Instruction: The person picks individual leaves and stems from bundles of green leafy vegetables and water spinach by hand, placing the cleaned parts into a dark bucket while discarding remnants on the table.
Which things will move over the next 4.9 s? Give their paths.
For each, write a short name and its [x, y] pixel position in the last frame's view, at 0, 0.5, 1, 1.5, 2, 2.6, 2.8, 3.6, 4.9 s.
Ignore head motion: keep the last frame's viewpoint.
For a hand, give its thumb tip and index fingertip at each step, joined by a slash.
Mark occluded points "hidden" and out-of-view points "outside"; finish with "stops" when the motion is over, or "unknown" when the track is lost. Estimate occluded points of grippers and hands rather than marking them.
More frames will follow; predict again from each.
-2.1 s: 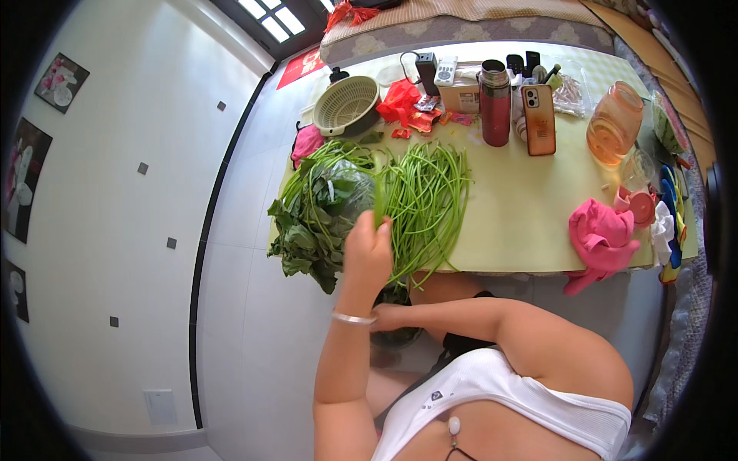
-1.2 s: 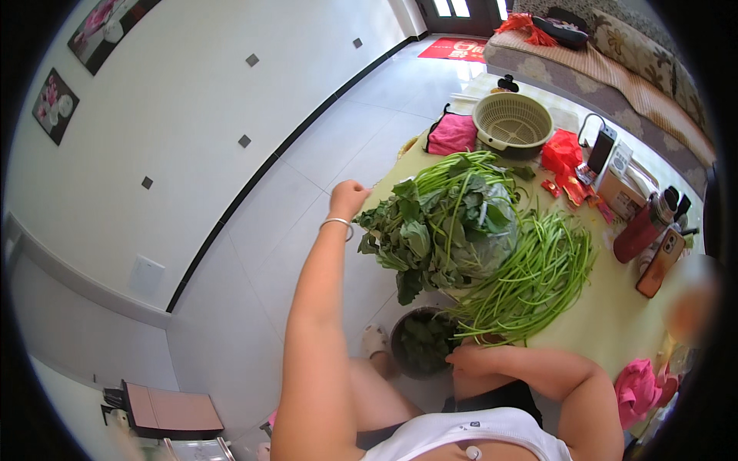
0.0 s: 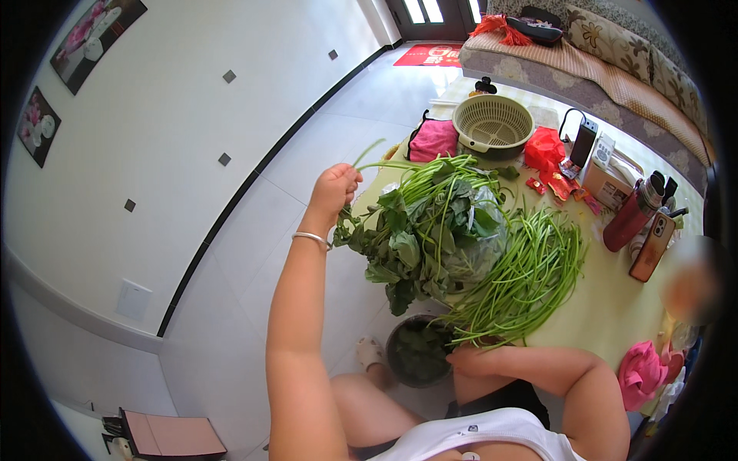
small bunch of green stems: [349, 184] [271, 246] [310, 321] [290, 338] [336, 323] [325, 332] [328, 335] [299, 339] [320, 339]
left hand: [355, 167]/[358, 179] [262, 237]/[275, 239] [298, 317]/[304, 314] [286, 335]/[294, 331] [316, 317]/[329, 308] [297, 314]/[303, 316] [294, 315]/[300, 318] [276, 327]/[286, 328] [286, 326]/[296, 331]
right hand: [454, 372]/[454, 361] [463, 373]/[453, 364] [419, 406]/[407, 400] [298, 320]/[304, 321] [341, 304]/[338, 308] [374, 340]/[370, 342] [377, 346]/[374, 348] [409, 328]/[409, 330] [369, 348]/[372, 348]

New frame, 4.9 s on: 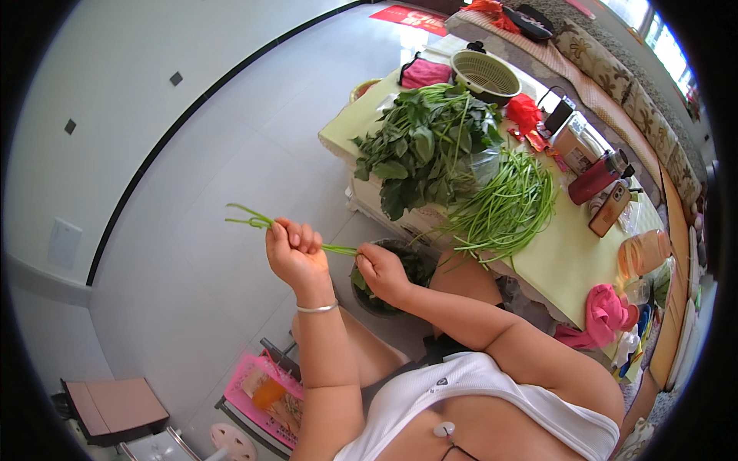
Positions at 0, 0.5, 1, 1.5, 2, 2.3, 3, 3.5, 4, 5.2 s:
small bunch of green stems: [309, 242] [292, 239] [516, 192] hidden hidden hidden hidden hidden hidden hidden
large bunch of leafy green stems: hidden hidden hidden hidden [412, 102] [426, 91] [418, 67] [424, 59] [380, 31] [287, 150]
left hand: [272, 222]/[286, 228] [293, 234]/[307, 238] [513, 209]/[510, 219] [461, 74]/[452, 72] [419, 98]/[411, 98] [442, 91]/[431, 92] [434, 71]/[428, 71] [431, 56]/[427, 54] [400, 23]/[394, 26] [246, 120]/[256, 128]
right hand: [361, 258]/[361, 259] [383, 261]/[385, 262] [418, 322]/[414, 318] [422, 324]/[416, 311] [426, 319]/[422, 306] [426, 318]/[422, 305] [425, 317]/[421, 304] [419, 313]/[418, 304] [423, 314]/[421, 302] [414, 149]/[410, 127]

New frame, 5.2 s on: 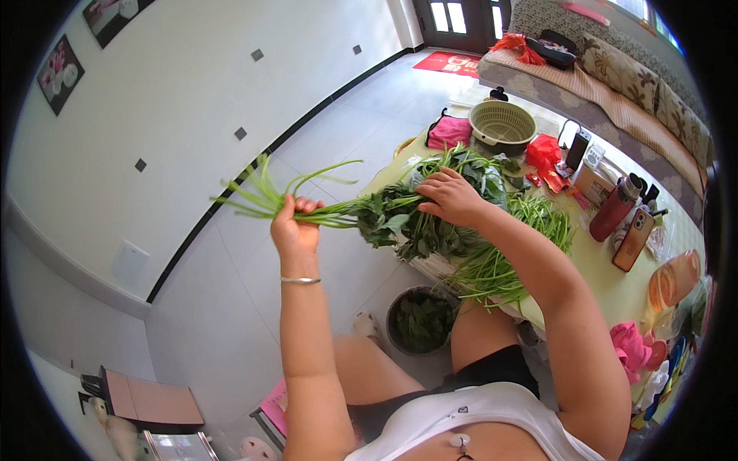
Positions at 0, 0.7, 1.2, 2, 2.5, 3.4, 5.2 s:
large bunch of leafy green stems: [317, 216] [309, 289] [274, 306] [267, 315] [267, 312] [342, 273] [349, 292]
single green stem with a leaf: hidden hidden [372, 279] [372, 279] [378, 277] [349, 247] hidden
left hand: [285, 194]/[293, 200] [265, 286]/[268, 276] [250, 299]/[252, 296] [248, 307]/[247, 301] [253, 305]/[250, 300] [351, 268]/[358, 263] [320, 271]/[325, 271]
right hand: [421, 208]/[419, 188] [435, 210]/[419, 186] [381, 282]/[381, 274] [383, 321]/[386, 320] [382, 324]/[385, 321] [338, 219]/[334, 217] [403, 287]/[398, 281]

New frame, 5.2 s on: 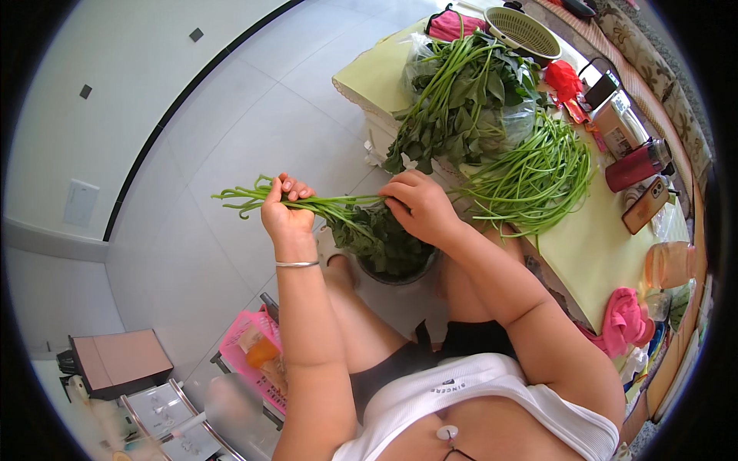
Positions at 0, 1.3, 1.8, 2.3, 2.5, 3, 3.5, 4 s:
large bunch of leafy green stems: [314, 205] [291, 221] [276, 221] [292, 218] [289, 219] [307, 207] [279, 223] [285, 239]
left hand: [275, 176]/[282, 176] [246, 189]/[251, 186] [224, 199]/[227, 197] [243, 189]/[246, 188] [244, 192]/[247, 191] [264, 178]/[268, 178] [227, 193]/[237, 187] [241, 225]/[252, 225]
right hand: [391, 201]/[386, 191] [373, 202]/[372, 192] [427, 155]/[422, 158] [372, 208]/[370, 200] [378, 201]/[374, 198] [398, 177]/[392, 186] [393, 180]/[394, 184] [425, 164]/[419, 149]

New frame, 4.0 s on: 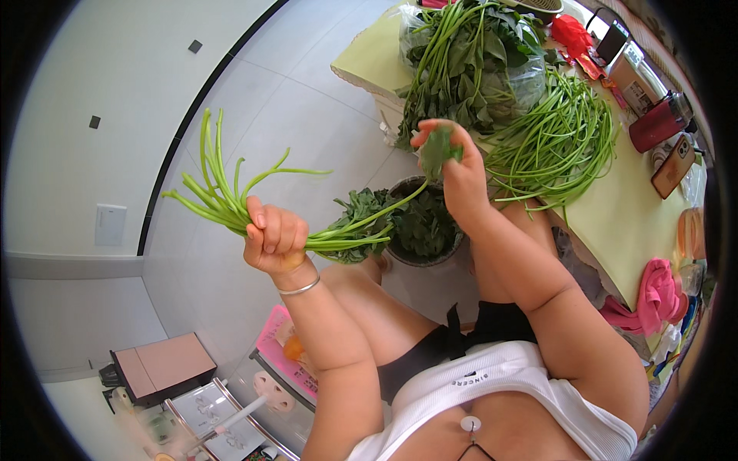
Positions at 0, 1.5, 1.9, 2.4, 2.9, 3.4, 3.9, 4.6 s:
large bunch of leafy green stems: [294, 236] [320, 222] [316, 214] [319, 212] [298, 211] [325, 190] [328, 187] [334, 178]
left hand: [249, 228]/[259, 226] [268, 195]/[278, 200] [266, 182]/[272, 189] [302, 195]/[315, 200] [244, 194]/[251, 199] [309, 168]/[314, 166] [315, 167]/[322, 165] [335, 158]/[334, 159]
right hand: [434, 140]/[425, 124] [385, 221]/[379, 212] [382, 204]/[373, 194] [380, 186]/[380, 191] [400, 188]/[402, 182] [374, 197]/[375, 189] [387, 186]/[387, 182] [389, 182]/[391, 187]

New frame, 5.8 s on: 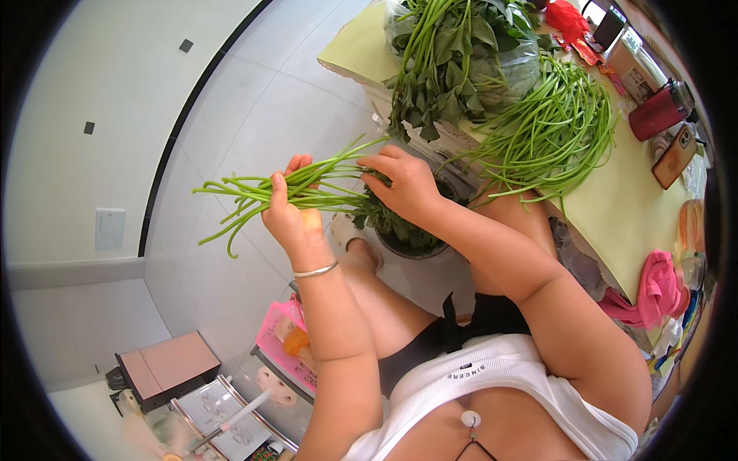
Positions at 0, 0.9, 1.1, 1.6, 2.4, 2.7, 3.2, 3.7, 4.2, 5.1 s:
large bunch of leafy green stems: [300, 189] [301, 186] [302, 187] [298, 190] [283, 200] [289, 197] [297, 191] [283, 212] [279, 215] [275, 220]
left hand: [274, 175]/[285, 170] [273, 173]/[284, 169] [273, 175]/[283, 170] [270, 182]/[278, 179] [249, 197]/[255, 188] [258, 189]/[265, 184] [267, 181]/[275, 178] [243, 201]/[245, 202] [239, 210]/[236, 212] [236, 214]/[232, 216]
right hand: [367, 179]/[368, 171] [371, 175]/[375, 174] [370, 176]/[374, 172] [369, 177]/[367, 166] [400, 166]/[400, 160] [371, 197]/[367, 187] [373, 163]/[369, 167] [395, 165]/[393, 164] [366, 184]/[367, 176] [369, 186]/[365, 179]

